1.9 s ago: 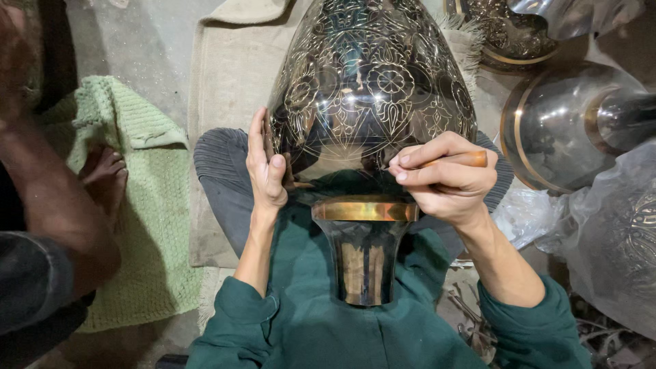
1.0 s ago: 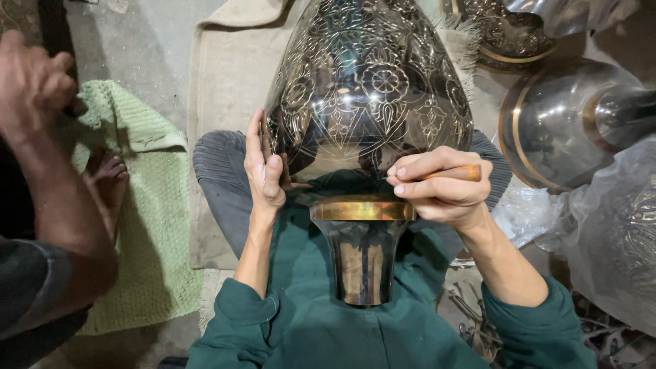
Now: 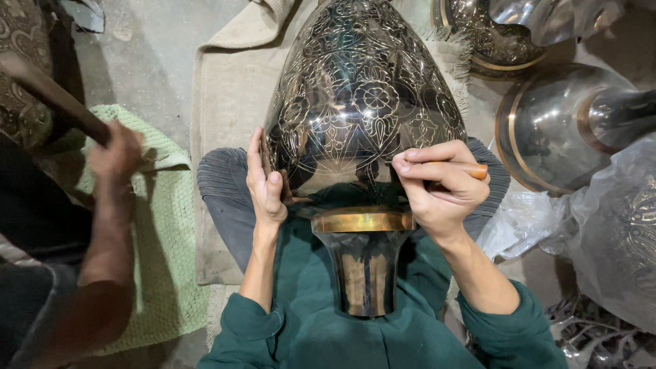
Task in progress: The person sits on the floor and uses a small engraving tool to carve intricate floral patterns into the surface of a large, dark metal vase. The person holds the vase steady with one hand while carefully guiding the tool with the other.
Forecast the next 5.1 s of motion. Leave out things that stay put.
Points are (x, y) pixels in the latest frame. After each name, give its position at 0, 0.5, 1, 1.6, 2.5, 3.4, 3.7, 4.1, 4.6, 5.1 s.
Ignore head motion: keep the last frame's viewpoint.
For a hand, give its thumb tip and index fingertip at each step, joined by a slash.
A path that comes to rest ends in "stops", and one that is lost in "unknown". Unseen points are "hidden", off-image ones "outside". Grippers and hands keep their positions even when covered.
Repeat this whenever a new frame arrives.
engraving tool with orange handle: (441, 168) (438, 171) (438, 182) (437, 187) (432, 202) (427, 207) (430, 205) (472, 199) (412, 180) (413, 179)
right hand: (396, 160)/(404, 166) (395, 161)/(403, 169) (396, 170)/(403, 178) (396, 173)/(403, 185) (391, 188)/(396, 200) (388, 194)/(391, 207) (389, 202)/(397, 208) (444, 197)/(454, 197) (373, 179)/(378, 173) (375, 172)/(379, 171)

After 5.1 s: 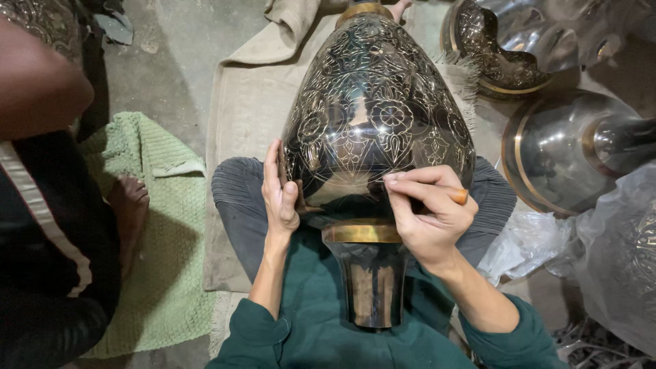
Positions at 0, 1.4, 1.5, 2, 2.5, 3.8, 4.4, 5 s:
engraving tool with orange handle: (425, 189) (422, 185) (422, 185) (421, 184) (426, 186) (368, 138) (362, 141) (358, 138)
right hand: (388, 180)/(393, 179) (388, 186)/(388, 190) (388, 188)/(388, 190) (388, 191)/(388, 197) (395, 199)/(394, 203) (373, 175)/(362, 179) (375, 174)/(367, 181) (374, 175)/(371, 181)

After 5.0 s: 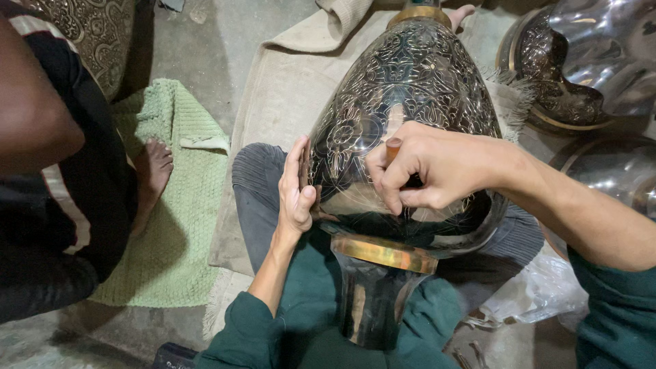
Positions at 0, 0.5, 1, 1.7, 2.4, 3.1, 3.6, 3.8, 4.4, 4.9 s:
large dark engraved metal vase: (404, 156) (404, 159) (402, 165) (403, 175) (399, 171) (404, 170) (405, 169) (404, 169) (400, 189) (393, 207)
engraving tool with orange handle: (392, 164) (386, 164) (414, 167) (488, 249) (475, 251) (473, 255) (470, 263) (467, 264) (460, 279) (454, 272)
left hand: (309, 188)/(301, 137) (309, 189)/(301, 139) (306, 188)/(300, 139) (303, 192)/(297, 147) (300, 192)/(294, 143) (304, 188)/(298, 140) (306, 187)/(300, 139) (304, 187)/(298, 139) (307, 193)/(302, 156) (307, 195)/(305, 163)
right hand: (400, 206)/(396, 213) (403, 205)/(399, 210) (418, 210)/(410, 217) (447, 238)/(461, 238) (433, 229)/(441, 236) (434, 229)/(440, 241) (433, 232)/(437, 248) (431, 232)/(435, 249) (430, 235)/(436, 243) (421, 240)/(424, 235)

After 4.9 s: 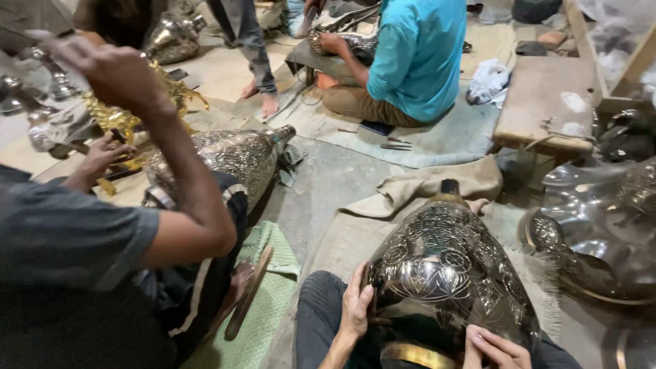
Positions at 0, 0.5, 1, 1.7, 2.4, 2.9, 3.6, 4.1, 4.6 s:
large dark engraved metal vase: (446, 297) (437, 259) (437, 269) (436, 268) (438, 267) (433, 262) (432, 259) (433, 261) (435, 263)
engraving tool with orange handle: (508, 338) (501, 330) (505, 351) (498, 352) (511, 295) (502, 283) (494, 276) (486, 274) (480, 275)
left hand: (369, 286)/(364, 261) (362, 262)/(352, 244) (356, 278)/(347, 246) stops
right hand: (480, 331)/(481, 325) (467, 288)/(471, 300) (467, 320)/(474, 332) (459, 324)/(465, 337) (479, 299)/(482, 299) (475, 295)/(475, 297) (477, 301)/(480, 301) (487, 304)/(483, 306) (494, 307)/(483, 310)

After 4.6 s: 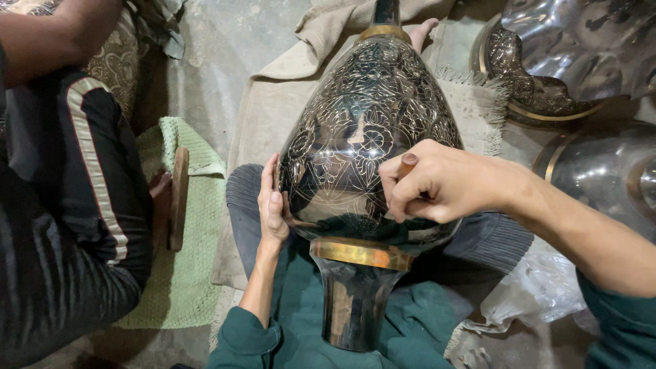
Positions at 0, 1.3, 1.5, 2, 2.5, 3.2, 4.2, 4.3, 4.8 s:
large dark engraved metal vase: (370, 167) (382, 173) (381, 176) (384, 176) (379, 176) (384, 175) (375, 179) (377, 181) (363, 183)
engraving tool with orange handle: (401, 180) (468, 266) (472, 267) (454, 267) (445, 268) (452, 266) (444, 267) (448, 269) (448, 236)
left hand: (276, 192)/(274, 154) (285, 162)/(304, 155) (289, 161)/(306, 154) (281, 158)/(306, 149) (278, 163)/(291, 147) (284, 163)/(310, 162) (412, 249)/(423, 195) (378, 252)/(368, 184) (298, 251)/(270, 184)
right hand: (413, 215)/(399, 220) (472, 243)/(476, 225) (466, 240)/(466, 224) (474, 238)/(447, 244) (470, 239)/(440, 242) (479, 231)/(454, 243) (459, 244)/(440, 241) (465, 244)/(456, 234) (416, 228)/(427, 221)

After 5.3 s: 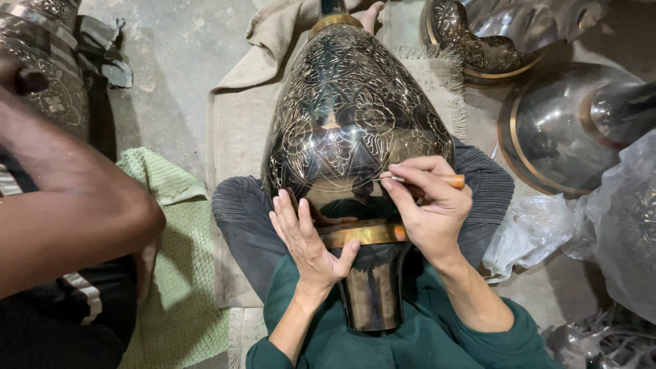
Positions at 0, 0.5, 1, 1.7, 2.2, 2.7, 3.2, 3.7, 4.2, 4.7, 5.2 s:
engraving tool with orange handle: (422, 180) (420, 181) (419, 179) (419, 182) (421, 187) (420, 189) (419, 196) (423, 206) (424, 210) (426, 205) (437, 172)
right hand: (387, 179)/(392, 167) (384, 177)/(386, 173) (385, 177)/(386, 176) (385, 185)/(385, 185) (387, 192)/(388, 192) (387, 193)/(388, 195) (389, 199)/(388, 202) (392, 210)/(392, 211) (397, 211)/(394, 216) (399, 206)/(394, 208) (400, 174)/(404, 170)

